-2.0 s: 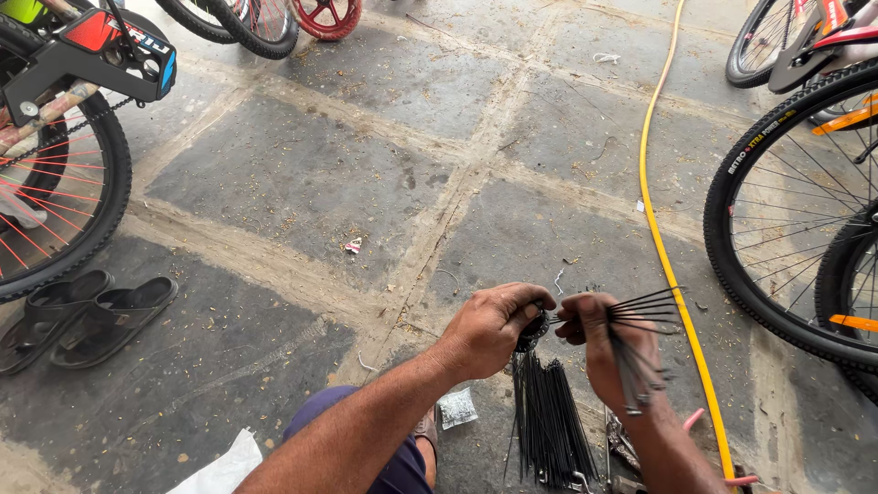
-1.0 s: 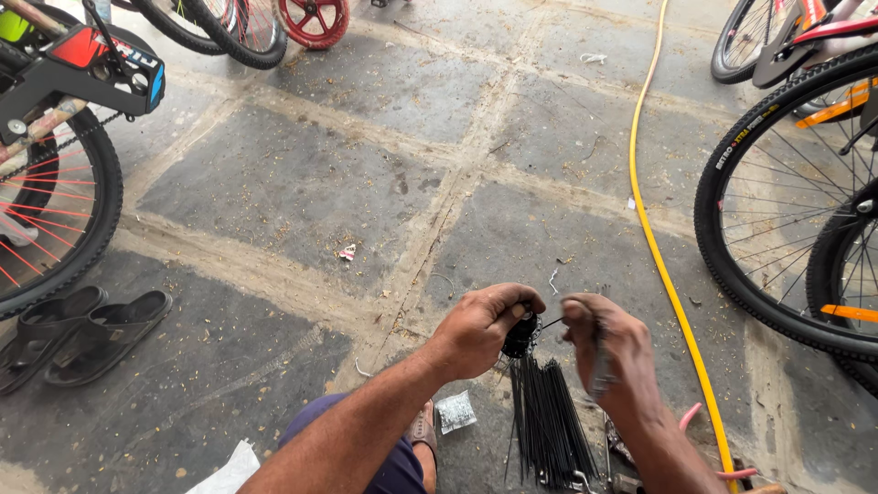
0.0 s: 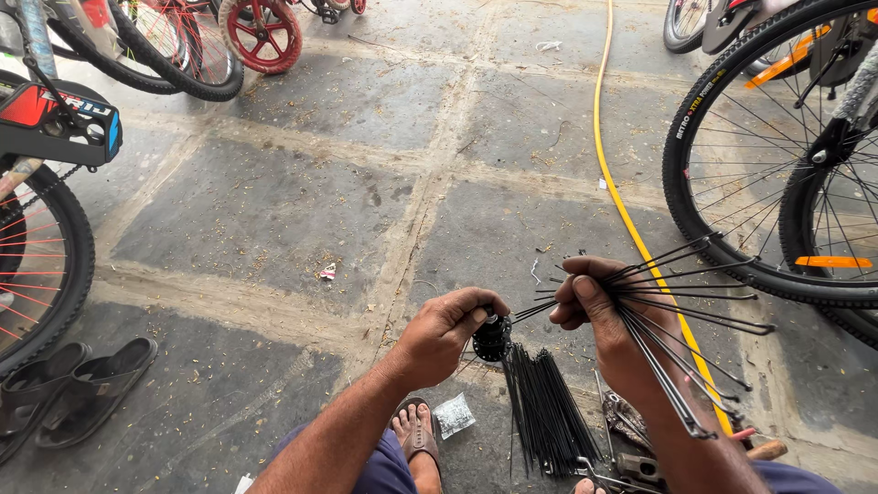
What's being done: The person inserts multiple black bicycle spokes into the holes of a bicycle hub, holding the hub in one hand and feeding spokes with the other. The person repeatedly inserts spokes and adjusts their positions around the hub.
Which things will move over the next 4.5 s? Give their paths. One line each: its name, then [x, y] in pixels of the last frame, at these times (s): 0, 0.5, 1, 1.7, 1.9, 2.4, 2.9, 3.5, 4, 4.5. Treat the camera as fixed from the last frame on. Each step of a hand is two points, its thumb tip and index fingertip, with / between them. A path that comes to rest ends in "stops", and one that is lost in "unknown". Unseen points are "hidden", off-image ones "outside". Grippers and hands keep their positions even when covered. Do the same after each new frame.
black bicycle hub: [491, 339] [496, 345] [496, 343] [511, 332] stops
bunch of black spokes: [631, 302] [542, 347] [550, 344] [623, 358] [613, 356] [613, 358] [652, 350] [615, 319] [612, 318] [580, 335]
left hand: [485, 312]/[502, 311] [493, 319]/[511, 317] [496, 316]/[514, 315] [526, 314]/[520, 304] [526, 314]/[520, 303] [528, 311]/[520, 303] [525, 309]/[517, 300] stops
right hand: [583, 284]/[570, 268] [531, 316]/[529, 306] [550, 317]/[537, 308] [578, 326]/[572, 313] [573, 326]/[564, 314] [571, 327]/[563, 315] [606, 309]/[586, 304] [577, 297]/[562, 311] [573, 295]/[558, 309] [557, 311]/[554, 322]

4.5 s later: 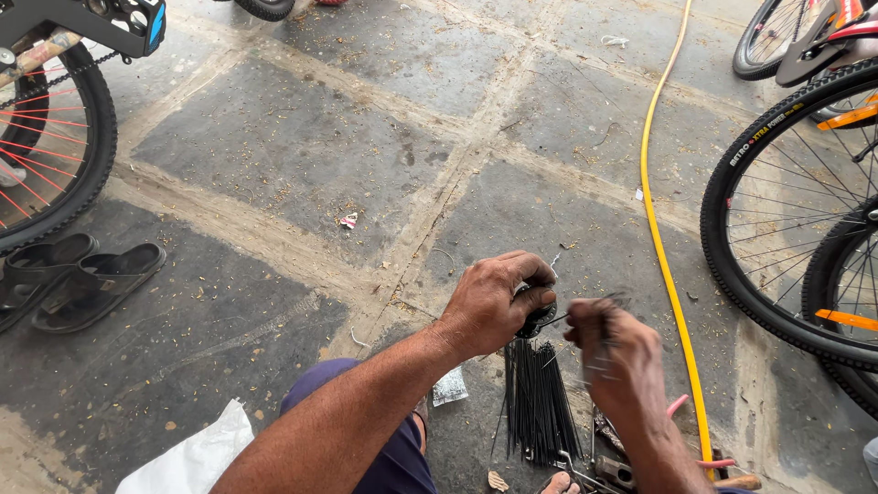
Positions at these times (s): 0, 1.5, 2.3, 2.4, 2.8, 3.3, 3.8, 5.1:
bunch of black spokes: [599, 336] [687, 297] [654, 289] [646, 289] [683, 291] [678, 292] [666, 324] [661, 319]
left hand: [554, 294]/[549, 285] [547, 290]/[553, 284] [547, 291]/[553, 284] [547, 287]/[555, 280] [543, 287]/[553, 286] [543, 288]/[553, 286] [537, 286]/[547, 284] [537, 307]/[533, 294]
right hand: [584, 308]/[574, 318] [649, 266]/[619, 274] [608, 267]/[592, 259] [601, 270]/[586, 262] [642, 253]/[605, 262] [641, 253]/[601, 262] [636, 276]/[610, 285] [616, 283]/[602, 282]

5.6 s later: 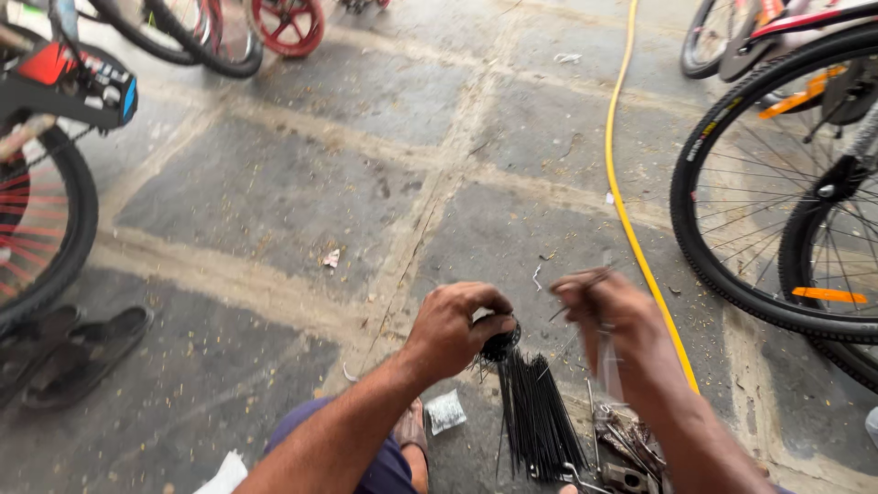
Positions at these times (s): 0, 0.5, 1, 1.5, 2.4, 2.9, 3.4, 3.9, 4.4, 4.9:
bunch of black spokes: [604, 327] [626, 324] [616, 332] [625, 319] [647, 316] [615, 319] [661, 292] [623, 298] [610, 272] [584, 321]
left hand: [515, 323]/[507, 315] [521, 324]/[510, 314] [521, 322]/[509, 319] [522, 325]/[507, 318] [527, 328]/[507, 323] [529, 332]/[508, 326] [534, 324]/[510, 317] stops
right hand: [567, 293]/[552, 291] [581, 285]/[566, 293] [566, 281]/[557, 284] [583, 279]/[564, 294] [601, 280]/[573, 296] [568, 278]/[542, 287] [616, 287]/[597, 287] [570, 296]/[554, 301] [556, 279]/[540, 272] [548, 317]/[536, 306]

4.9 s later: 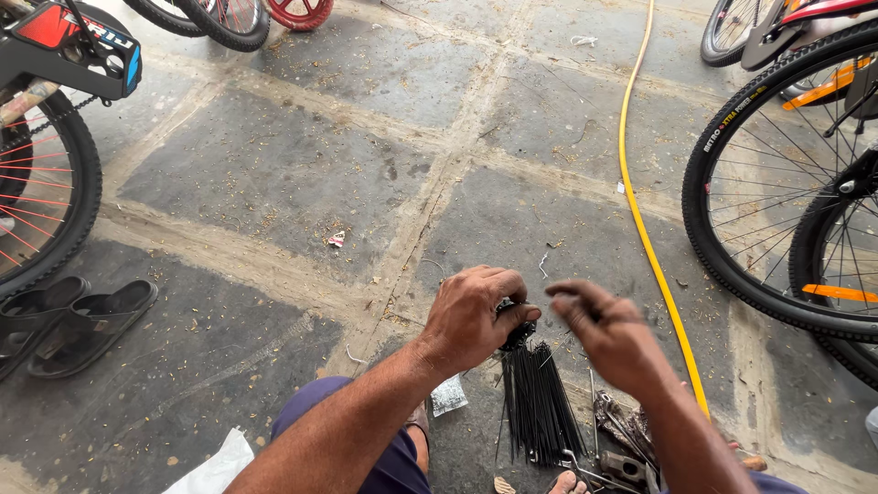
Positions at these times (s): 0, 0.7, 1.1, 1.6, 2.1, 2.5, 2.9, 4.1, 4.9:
black bicycle hub: [517, 329] [540, 338] [566, 324] [569, 313] [565, 322] [545, 330] [552, 298] [465, 333] [456, 376]
bunch of black spokes: [593, 310] [583, 352] [631, 359] [646, 355] [643, 363] [614, 370] [608, 347] [608, 354] [632, 393]
left hand: [544, 313]/[520, 309] [577, 335]/[564, 325] [512, 260]/[547, 256] [551, 309]/[568, 303] [555, 306]/[554, 309] [526, 254]/[570, 279] [531, 264]/[585, 302] [428, 295]/[416, 310] [447, 327]/[411, 316]
right hand: [556, 305]/[544, 294] [561, 338]/[545, 323] [610, 272]/[608, 268] [614, 283]/[608, 257] [610, 283]/[605, 262] [590, 288]/[592, 270] [607, 276]/[611, 257] [577, 354]/[566, 354] [596, 378]/[574, 372]

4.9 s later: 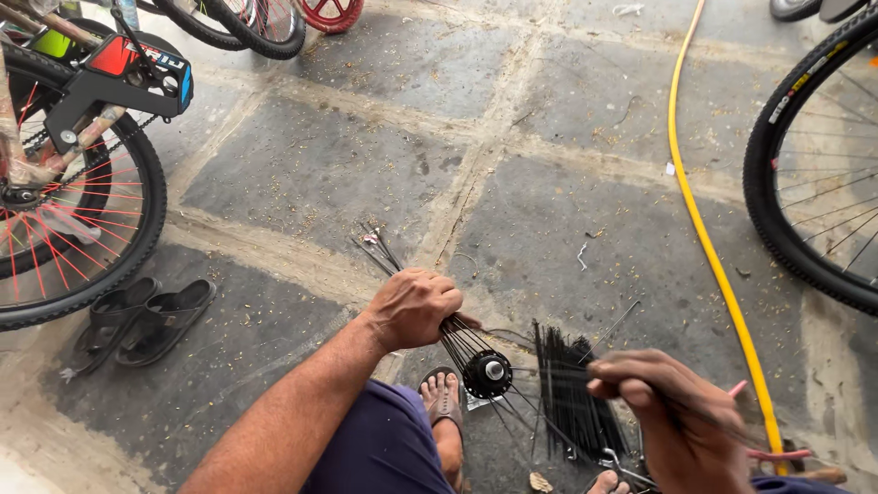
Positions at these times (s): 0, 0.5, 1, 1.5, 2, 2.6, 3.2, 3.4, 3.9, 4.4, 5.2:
black bicycle hub: [487, 373] [486, 374] [471, 373] [465, 369] [466, 368] [477, 362] [471, 354] [472, 360] [477, 373] [488, 366] [508, 347]
bunch of black spokes: [672, 398] [642, 344] [588, 330] [542, 318] [521, 315] [559, 299] hidden hidden hidden hidden hidden
single black spoke: [620, 321] [620, 321] [620, 321] [620, 321] [620, 321] [620, 321] [620, 321] [620, 321] [620, 321] [684, 247] [639, 322]
left hand: [477, 324]/[440, 312] [474, 324]/[437, 313] [469, 325]/[429, 312] [462, 318]/[424, 308] [463, 318]/[423, 308] [470, 314]/[428, 306] [457, 305]/[417, 301] [453, 307]/[410, 306] [455, 321]/[415, 320] [466, 315]/[429, 309] [493, 300]/[451, 297]
right hand: [631, 381]/[608, 374] [562, 343]/[548, 343] [479, 378]/[481, 356] [500, 332]/[504, 346] [488, 336]/[498, 346] [519, 321]/[510, 331] [640, 265]/[609, 268] [658, 290]/[647, 302] [600, 358]/[612, 362] [658, 259]/[672, 251] [578, 351]/[590, 330]

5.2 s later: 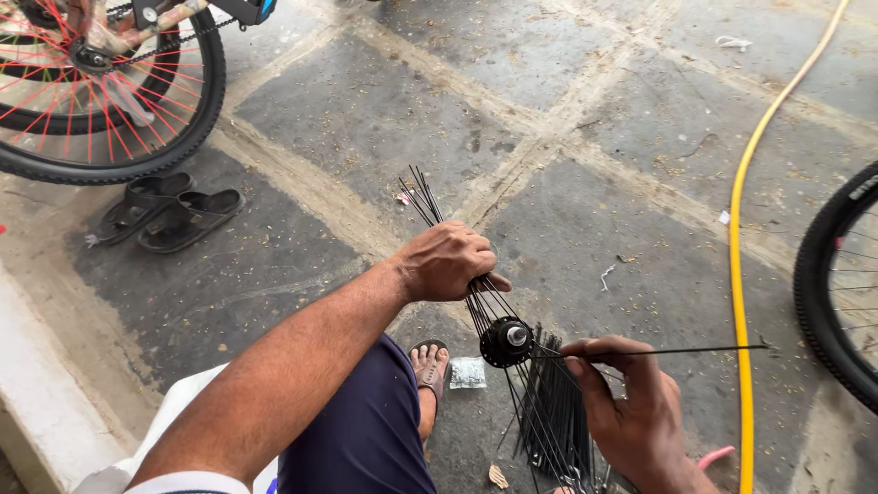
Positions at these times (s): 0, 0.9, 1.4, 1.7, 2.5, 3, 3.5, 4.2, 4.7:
black bicycle hub: [508, 340] [511, 338] [509, 325] [491, 323] [491, 311] [505, 315] stops
single black spoke: [652, 353] [577, 350] hidden hidden hidden hidden hidden hidden hidden
bunch of black spokes: hidden hidden hidden hidden [602, 398] hidden hidden [677, 312] [641, 301]
left hand: [507, 290]/[466, 276] [511, 285]/[469, 272] [500, 273]/[461, 264] [484, 277]/[444, 266] [480, 262]/[442, 256] [492, 257]/[453, 257] [498, 265]/[456, 261] [491, 261]/[453, 263] [484, 260]/[449, 261]
right hand: [578, 363]/[597, 347] [551, 371]/[587, 314] [601, 389]/[612, 400] [570, 409]/[592, 415] [592, 399]/[600, 398] [837, 392]/[834, 380] outside/[877, 389] [634, 297]/[611, 292] [594, 288]/[574, 290]

